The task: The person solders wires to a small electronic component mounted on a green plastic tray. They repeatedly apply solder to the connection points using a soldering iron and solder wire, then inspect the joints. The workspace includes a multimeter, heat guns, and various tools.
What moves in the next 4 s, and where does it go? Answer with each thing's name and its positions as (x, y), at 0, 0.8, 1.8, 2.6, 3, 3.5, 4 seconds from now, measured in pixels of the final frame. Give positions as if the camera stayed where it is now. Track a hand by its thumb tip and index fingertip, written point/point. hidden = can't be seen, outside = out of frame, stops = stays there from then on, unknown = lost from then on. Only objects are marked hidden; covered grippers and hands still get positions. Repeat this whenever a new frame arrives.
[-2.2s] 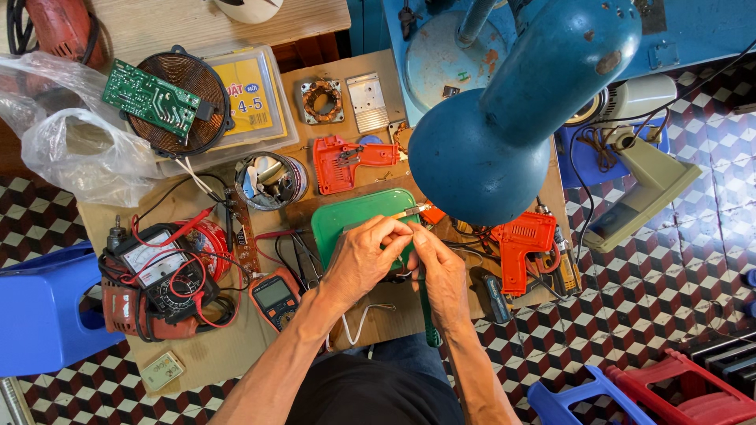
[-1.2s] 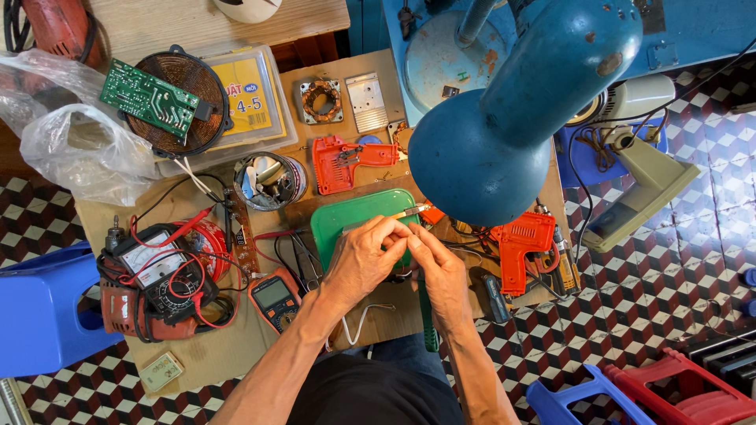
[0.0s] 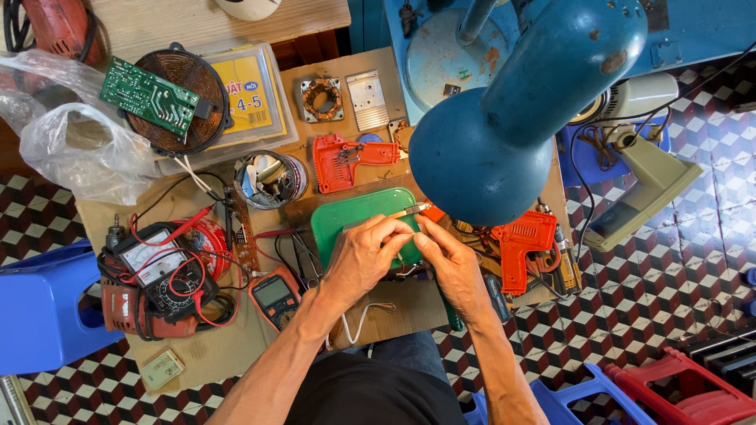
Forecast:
green-handled utility knife: (449, 305) (449, 309) (445, 301) (417, 312) (417, 312) (412, 310) (431, 304)
right hand: (421, 239)/(420, 219) (414, 241)/(411, 224) (438, 238)/(427, 226) (419, 244)/(410, 227) (419, 240)/(402, 230) (419, 240)/(404, 236) (451, 234)/(435, 228)

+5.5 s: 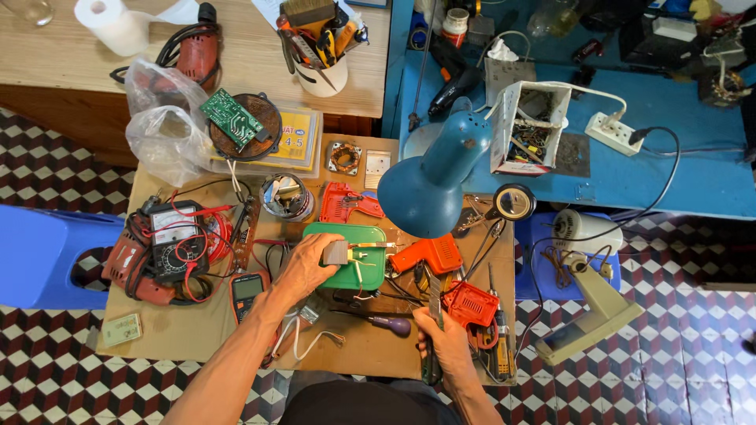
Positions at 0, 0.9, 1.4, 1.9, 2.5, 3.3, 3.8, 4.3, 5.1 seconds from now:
green-handled utility knife: (435, 325) (420, 296) (415, 293) (419, 293) (423, 292) (417, 303) (401, 278) (394, 278) (393, 277)
left hand: (336, 268)/(341, 238) (335, 261)/(331, 233) (342, 266)/(333, 240) (333, 255)/(334, 243) (335, 261)/(326, 229) (361, 240)/(351, 223) (371, 233)/(365, 223) stops
right hand: (420, 315)/(417, 317) (406, 286)/(402, 289) (402, 281)/(398, 280) (405, 284)/(400, 283) (410, 289)/(405, 286) (418, 264)/(405, 255) (393, 241)/(386, 229) (381, 241)/(379, 227) (381, 242)/(375, 230)

